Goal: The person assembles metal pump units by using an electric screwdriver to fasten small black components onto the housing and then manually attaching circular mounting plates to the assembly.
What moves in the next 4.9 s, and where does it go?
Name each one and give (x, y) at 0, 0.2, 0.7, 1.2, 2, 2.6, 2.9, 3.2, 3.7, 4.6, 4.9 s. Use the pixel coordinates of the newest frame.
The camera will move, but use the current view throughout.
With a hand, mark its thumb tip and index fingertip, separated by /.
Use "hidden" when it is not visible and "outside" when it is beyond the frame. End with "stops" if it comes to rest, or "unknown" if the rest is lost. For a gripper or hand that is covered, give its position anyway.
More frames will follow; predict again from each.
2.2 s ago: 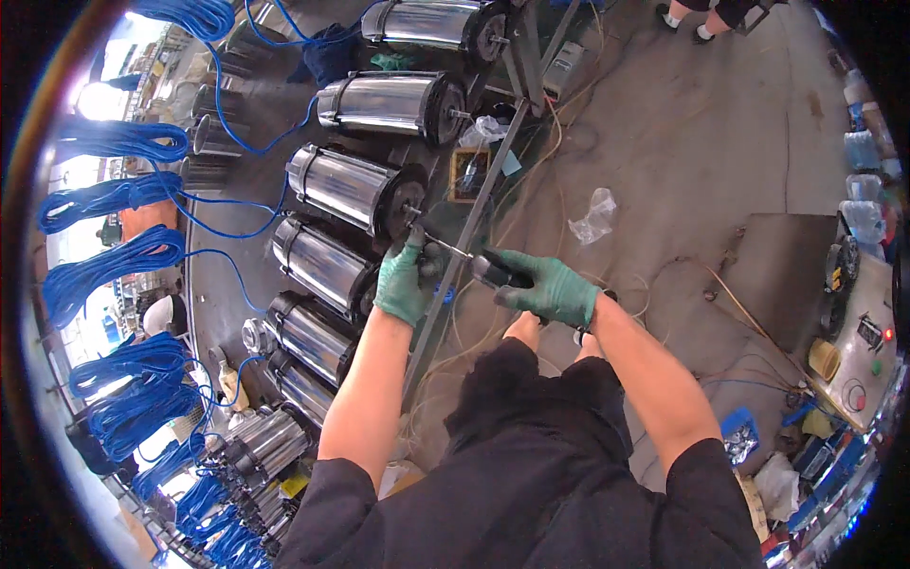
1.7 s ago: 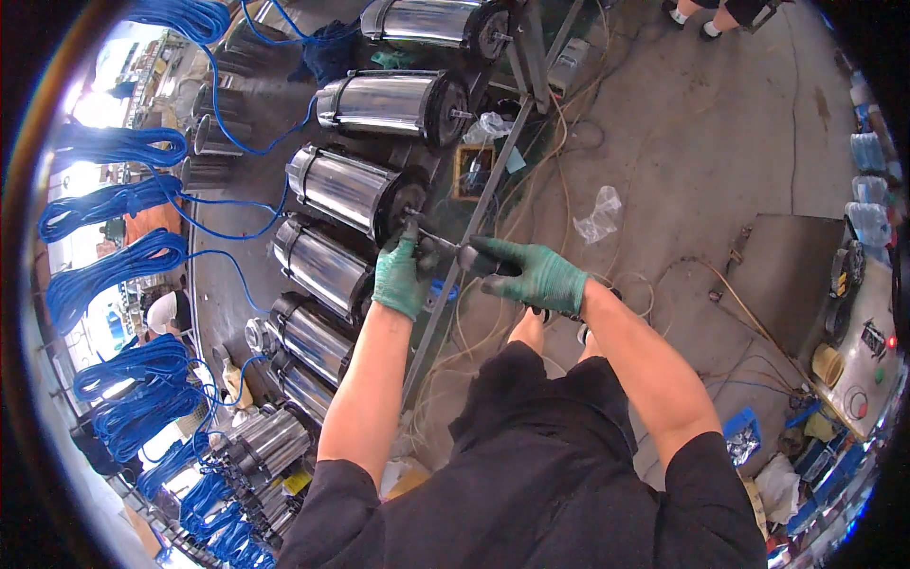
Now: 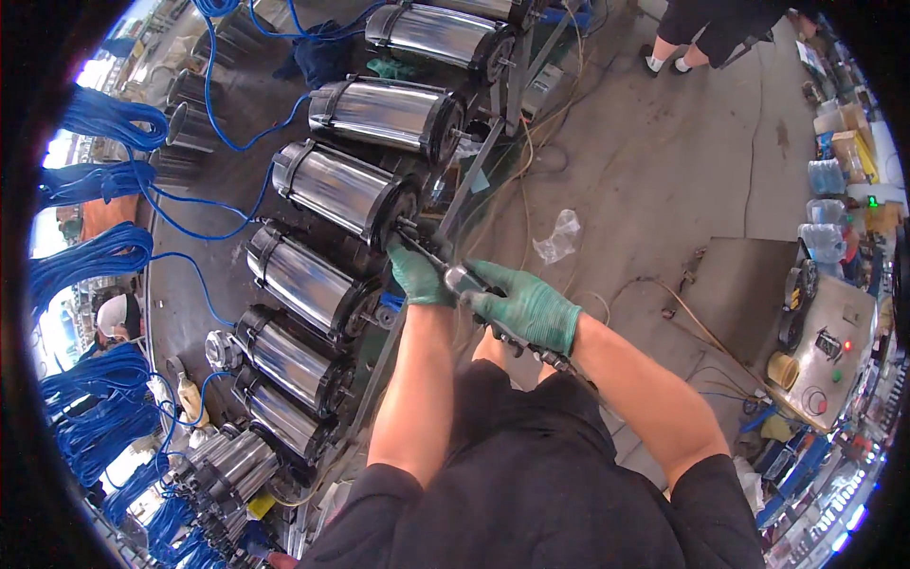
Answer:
black electric screwdriver: (466, 283) (467, 281) (468, 286) (473, 283) (478, 280) (477, 279) (478, 282) (475, 276) (477, 274) (473, 264) (468, 266)
left hand: (388, 229)/(418, 225) (390, 226)/(415, 225) (392, 224)/(413, 226) (391, 228)/(408, 227) (388, 233)/(406, 228) (387, 231)/(408, 228) (384, 234)/(404, 235) (381, 233)/(400, 229) (381, 231)/(401, 232) stops
right hand: (462, 298)/(457, 273) (462, 300)/(460, 271) (470, 307)/(472, 269) (478, 309)/(473, 263) (480, 306)/(477, 261) (481, 305)/(478, 263) (482, 308)/(474, 262) (486, 305)/(471, 256) (487, 303)/(471, 252) (477, 289)/(464, 241) (473, 295)/(458, 239)

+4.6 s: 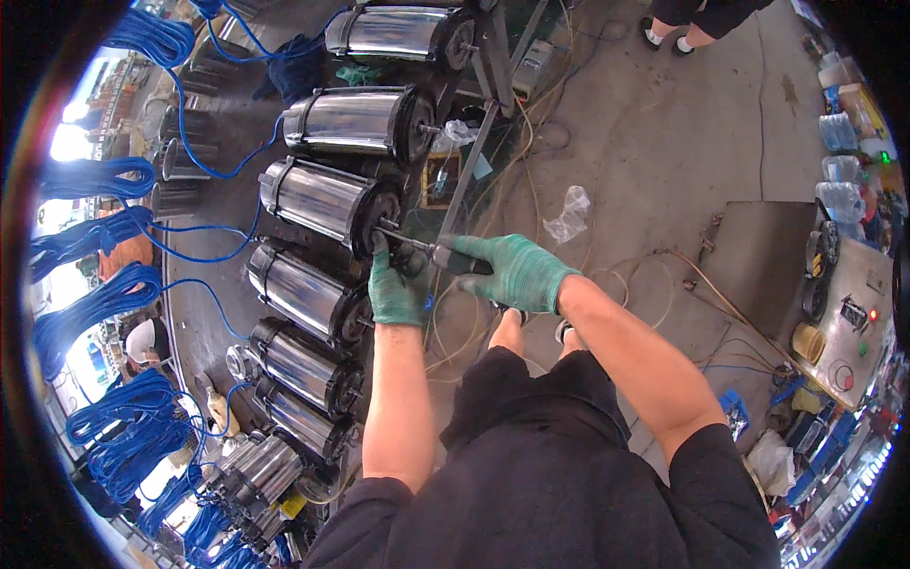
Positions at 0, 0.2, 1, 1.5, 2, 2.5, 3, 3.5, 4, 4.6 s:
black electric screwdriver: (456, 260) (451, 264) (609, 267) (631, 305) (601, 290) (538, 227) (563, 211) (581, 195) (513, 157) (508, 152)
left hand: (375, 235)/(392, 241) (373, 234)/(389, 240) (481, 254)/(498, 246) (464, 276)/(487, 268) (440, 245)/(465, 248) (404, 184)/(423, 196) (438, 173)/(453, 190) (469, 152)/(489, 168) (437, 142)/(441, 153) (429, 144)/(433, 155)
right hand: (461, 286)/(446, 237) (458, 292)/(439, 237) (621, 308)/(594, 235) (648, 339)/(618, 275) (619, 325)/(585, 263) (562, 262)/(524, 203) (583, 239)/(545, 192) (600, 218)/(567, 180) (528, 179)/(502, 148) (523, 172)/(496, 140)

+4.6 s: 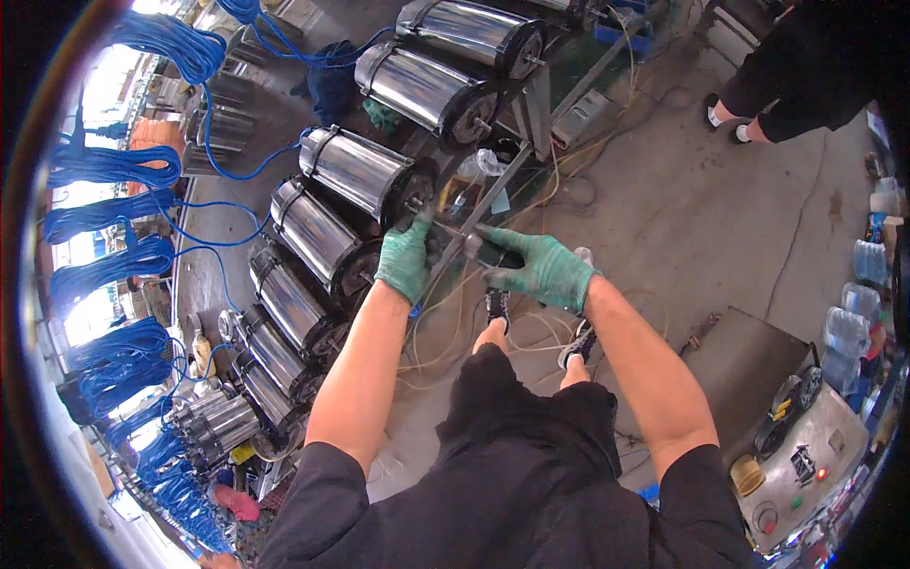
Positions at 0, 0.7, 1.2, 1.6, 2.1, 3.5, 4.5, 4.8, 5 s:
black electric screwdriver: (486, 250) (479, 246) (546, 220) (598, 219) (641, 207) (594, 212) (542, 177) (546, 171) (545, 170)
left hand: (426, 208)/(430, 218) (419, 201)/(430, 220) (463, 152)/(502, 181) (532, 157)/(554, 177) (514, 195)/(527, 189) (469, 152)/(486, 166) (481, 126)/(481, 138) stops
right hand: (489, 278)/(482, 232) (484, 280)/(471, 221) (549, 265)/(535, 190) (614, 262)/(581, 187) (658, 249)/(623, 178) (610, 244)/(581, 187) (551, 202)/(542, 165) (552, 196)/(542, 160) (550, 196)/(540, 154)

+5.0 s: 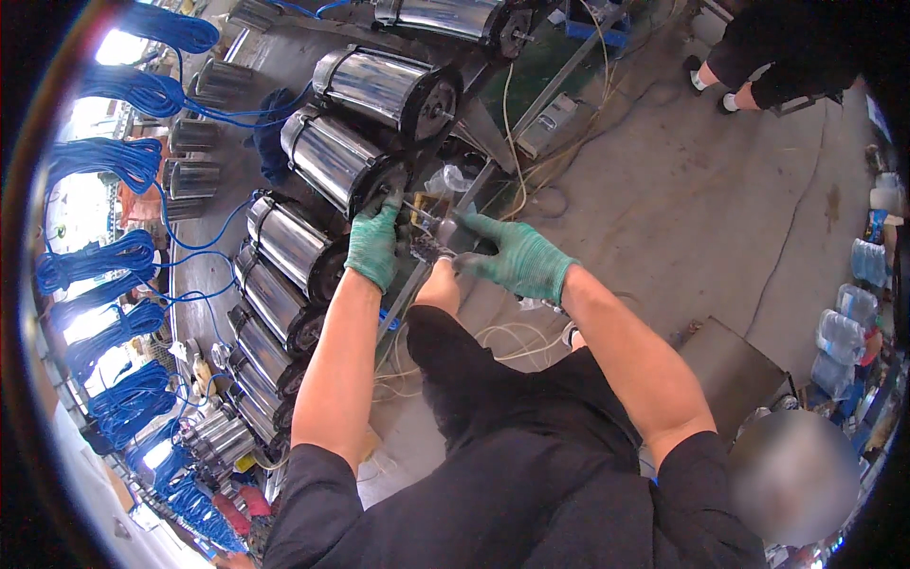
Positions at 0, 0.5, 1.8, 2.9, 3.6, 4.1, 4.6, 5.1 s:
black electric screwdriver: (461, 235) (458, 234) (548, 277) (536, 219) (511, 165) (512, 151) (511, 154) (608, 196)
left hand: (397, 191)/(402, 200) (398, 186)/(400, 203) (394, 206)/(419, 207) (438, 143)/(454, 148) (440, 118)/(444, 137) (442, 117)/(446, 134) (442, 118)/(442, 135) (492, 185)/(517, 177)
right hand: (463, 265)/(459, 214) (459, 264)/(456, 210) (556, 322)/(538, 247) (541, 253)/(530, 193) (511, 191)/(507, 147) (516, 175)/(506, 130) (516, 186)/(504, 131) (607, 235)/(603, 165)

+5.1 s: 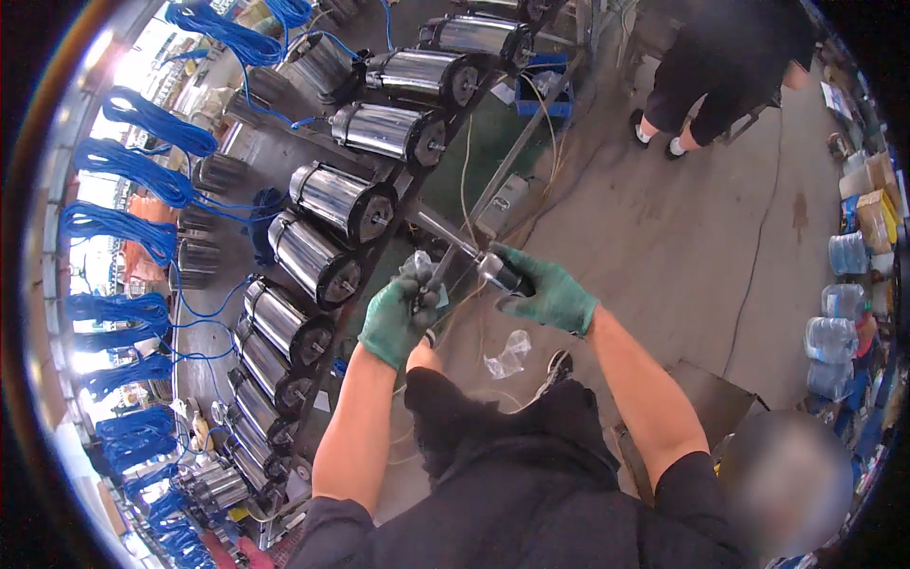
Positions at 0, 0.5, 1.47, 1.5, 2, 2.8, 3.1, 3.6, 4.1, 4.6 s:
black electric screwdriver: (502, 273) (511, 278) (509, 222) (512, 221) (502, 184) (494, 163) (491, 162) (514, 177) (599, 168) (597, 169)
left hand: (410, 277)/(430, 269) (400, 262)/(415, 270) (412, 178)/(432, 188) (414, 179)/(434, 189) (448, 158)/(449, 166) (441, 151)/(444, 158) (441, 150)/(442, 159) (456, 143)/(463, 158) (514, 145)/(526, 140) (476, 117)/(491, 125)
right hand: (503, 305)/(497, 248) (520, 313)/(503, 255) (522, 243)/(504, 206) (525, 241)/(506, 203) (506, 200)/(498, 179) (496, 176)/(490, 159) (494, 176)/(484, 151) (522, 199)/(507, 160) (610, 195)/(587, 150) (611, 197)/(582, 152)

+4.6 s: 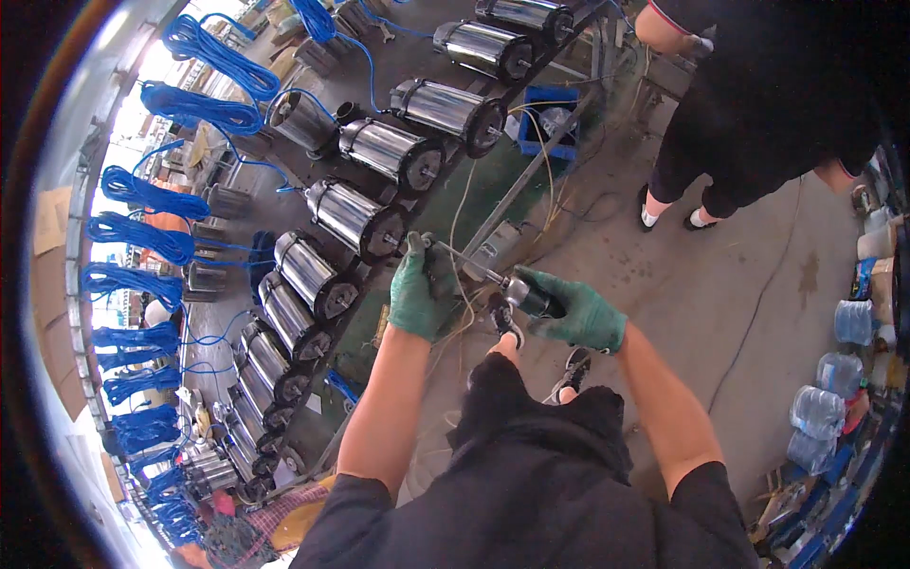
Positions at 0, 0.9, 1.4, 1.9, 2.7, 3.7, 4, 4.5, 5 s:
black electric screwdriver: (530, 297) (509, 237) (506, 225) (486, 209) (485, 195) (557, 212) (554, 213) (562, 212) (567, 203)
left hand: (417, 236)/(432, 243) (431, 200)/(438, 208) (446, 189)/(453, 199) (441, 178)/(443, 188) (436, 175)/(439, 190) (472, 187)/(485, 181) (463, 168)/(472, 162) (474, 159)/(484, 155) (491, 154)/(499, 160)
right hand: (535, 331)/(522, 273) (514, 266)/(501, 220) (511, 245)/(502, 212) (482, 224)/(483, 198) (482, 208)/(479, 183) (561, 237)/(550, 197) (563, 241)/(548, 199) (574, 236)/(557, 200) (574, 226)/(560, 189)

